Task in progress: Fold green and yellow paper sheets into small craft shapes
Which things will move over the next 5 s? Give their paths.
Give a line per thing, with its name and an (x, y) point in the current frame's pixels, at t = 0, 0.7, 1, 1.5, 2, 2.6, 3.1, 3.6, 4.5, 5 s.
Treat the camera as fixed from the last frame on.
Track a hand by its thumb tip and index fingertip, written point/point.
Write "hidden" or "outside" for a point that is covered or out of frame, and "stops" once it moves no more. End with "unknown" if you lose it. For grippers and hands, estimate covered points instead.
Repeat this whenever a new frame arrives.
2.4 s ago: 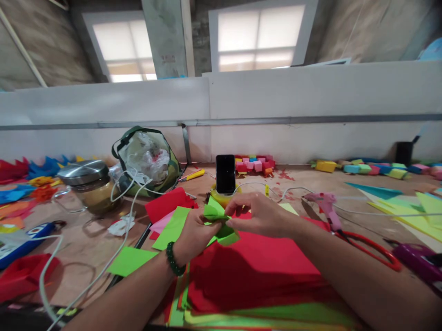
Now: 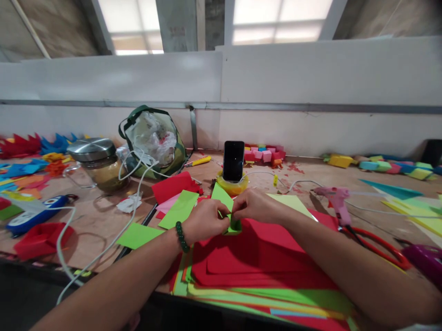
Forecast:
small green paper box: (234, 223) (226, 205) (228, 210) (229, 208) (232, 206) (233, 208) (233, 210) (235, 211) (227, 196) (225, 198)
left hand: (226, 219)/(231, 222) (242, 207)/(237, 198) (241, 214)/(238, 203) (237, 215)/(239, 201) (238, 216)/(241, 190) (245, 222)/(245, 196) (245, 224)/(244, 192) (242, 226)/(244, 188) (237, 207)/(229, 179) (235, 208)/(228, 176)
right hand: (236, 216)/(236, 220) (235, 200)/(231, 204) (233, 206)/(228, 211) (233, 199)/(235, 204) (240, 200)/(234, 203) (243, 200)/(241, 207) (238, 198)/(238, 205) (239, 198)/(240, 208) (237, 187)/(236, 189) (227, 204)/(232, 210)

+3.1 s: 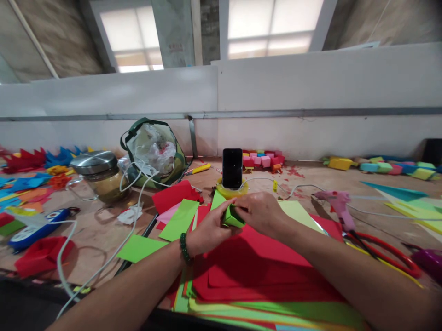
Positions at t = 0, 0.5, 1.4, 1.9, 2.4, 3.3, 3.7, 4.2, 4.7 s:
small green paper box: (233, 218) (235, 220) (226, 204) (224, 207) (225, 207) (226, 208) (225, 205) (231, 212) (287, 203)
left hand: (245, 233)/(243, 200) (242, 235)/(243, 196) (236, 215)/(228, 186) (235, 216)/(226, 184) (234, 220)/(225, 183) (219, 196)/(226, 188) (216, 191)/(228, 191) (227, 202)/(238, 205) (216, 192)/(223, 189)
right hand: (237, 206)/(238, 213) (239, 206)/(240, 216) (236, 195)/(235, 197) (226, 213)/(232, 219) (225, 217)/(231, 220) (226, 215)/(229, 221) (234, 202)/(230, 203) (233, 208)/(226, 205) (295, 199)/(280, 201)

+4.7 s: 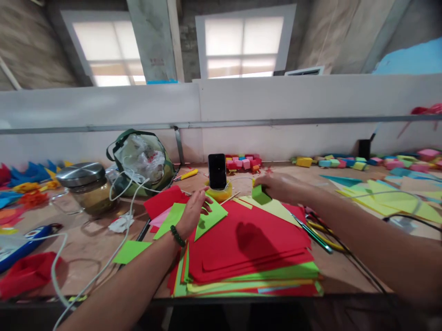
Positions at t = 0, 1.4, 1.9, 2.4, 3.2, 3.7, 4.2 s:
small green paper box: (261, 194) (259, 220) (259, 220) (259, 220) (254, 223) (260, 205) (260, 205)
pale yellow paper sheet: (275, 209) (267, 203) (258, 222) (242, 258) (236, 268) (240, 269) (242, 267)
green paper triangle: (211, 215) (211, 215) (201, 202) (199, 213) stops
red paper triangle: (296, 213) (296, 213) (296, 213) (296, 213) (296, 213) (297, 218) (302, 189)
left hand: (205, 191)/(210, 189) (211, 231)/(210, 214) (193, 208)/(198, 204) (229, 235)/(209, 214) (222, 259)/(224, 253) (220, 265)/(223, 256) (220, 264)/(225, 257)
right hand: (266, 191)/(256, 194) (287, 218)/(273, 209) unknown

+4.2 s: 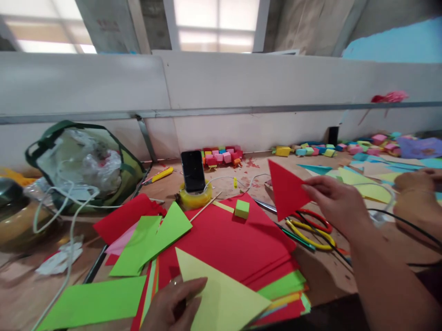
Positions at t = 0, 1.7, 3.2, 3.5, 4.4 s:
pale yellow paper sheet: (222, 296) (241, 283) (233, 287) (233, 283) (230, 274)
green paper triangle: (170, 230) (170, 230) (182, 228) (177, 229) (174, 228)
red paper triangle: (285, 189) (270, 220) stops
left hand: (197, 296)/(203, 281) (206, 271)/(217, 257) (155, 270)/(161, 247) (162, 262)/(161, 244) (214, 294)/(229, 286)
right hand: (302, 187)/(302, 187) (296, 251)/(289, 223) (256, 269)/(247, 256) (256, 267)/(250, 253) (257, 283)/(250, 249)

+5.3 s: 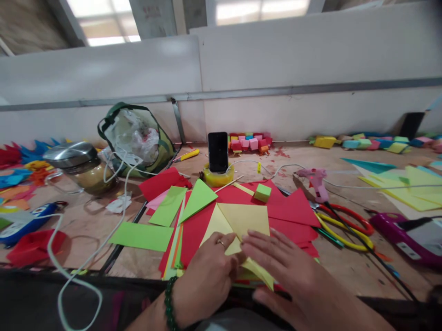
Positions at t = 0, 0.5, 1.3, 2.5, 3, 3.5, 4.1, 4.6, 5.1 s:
pale yellow paper sheet: (240, 233) (235, 231) (230, 232) (230, 241) (230, 242) (230, 241) (232, 242) (243, 231) (238, 224)
left hand: (238, 263)/(249, 260) (219, 246)/(219, 256) (208, 236)/(206, 241) (238, 213)/(227, 227) (236, 212)/(222, 226) (236, 212)/(223, 226) (233, 214)/(229, 221) (225, 245)/(238, 251) (224, 256)/(238, 256)
right hand: (257, 288)/(240, 251) (260, 242)/(265, 251) (236, 226)/(254, 225) (238, 225)/(236, 215) (239, 225)/(234, 215) (240, 225)/(234, 213) (240, 222)/(235, 208) (246, 220)/(242, 208) (250, 254)/(245, 262)

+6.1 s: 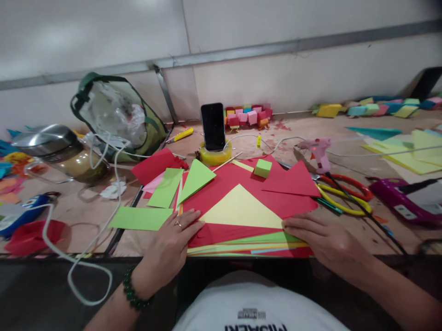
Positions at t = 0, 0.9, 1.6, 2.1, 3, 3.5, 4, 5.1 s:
pale yellow paper sheet: (240, 210) (246, 210) (245, 210) (247, 241) (243, 218) (241, 210) (245, 206) (242, 207)
left hand: (181, 236)/(204, 224) (215, 221)/(214, 219) (231, 222)/(218, 231) (244, 215)/(236, 229) (227, 210)/(237, 199) (239, 231)/(245, 220) (261, 266)/(248, 216) (251, 266)/(247, 214)
right hand: (308, 233)/(284, 233) (317, 233)/(298, 233) (255, 202)/(265, 211) (250, 214)/(245, 199) (245, 194)/(239, 182) (244, 194)/(241, 181) (253, 219)/(252, 216) (250, 226)/(258, 221)

